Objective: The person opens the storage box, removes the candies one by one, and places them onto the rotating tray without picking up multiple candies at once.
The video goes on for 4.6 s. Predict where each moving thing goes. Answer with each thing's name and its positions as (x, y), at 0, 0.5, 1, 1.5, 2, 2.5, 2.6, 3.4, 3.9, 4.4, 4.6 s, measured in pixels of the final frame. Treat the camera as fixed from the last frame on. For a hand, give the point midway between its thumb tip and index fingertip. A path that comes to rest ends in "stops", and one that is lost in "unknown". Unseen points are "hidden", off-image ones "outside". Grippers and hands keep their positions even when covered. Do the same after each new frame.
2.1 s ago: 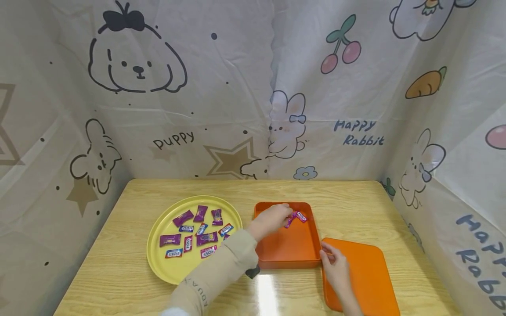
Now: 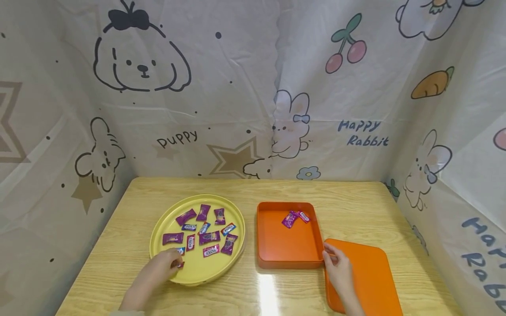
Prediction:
left hand: (180, 264) (179, 265) (199, 229) (246, 205) (284, 211) (294, 216) (294, 217) (288, 223) (284, 225) stops

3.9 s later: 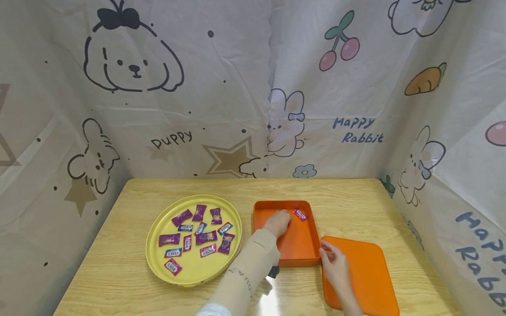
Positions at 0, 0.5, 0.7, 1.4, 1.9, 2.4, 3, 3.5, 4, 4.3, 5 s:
purple wrapped candy: hidden (285, 220) (284, 220) (250, 225) (210, 244) (193, 260) (191, 266) (191, 267) (191, 266) (187, 262) (187, 262)
left hand: (281, 224) (278, 222) (277, 222) (250, 225) (213, 242) (196, 260) (190, 266) (190, 265) (189, 264) (203, 246) unknown

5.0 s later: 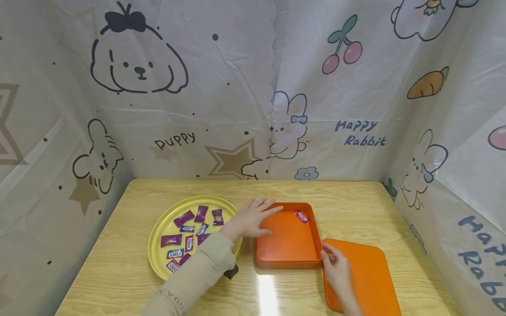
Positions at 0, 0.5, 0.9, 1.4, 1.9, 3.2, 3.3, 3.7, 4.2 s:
pink wrapped candy: (301, 217) (301, 217) (301, 217) (299, 214) hidden (291, 226) (289, 225) (272, 227) (235, 237)

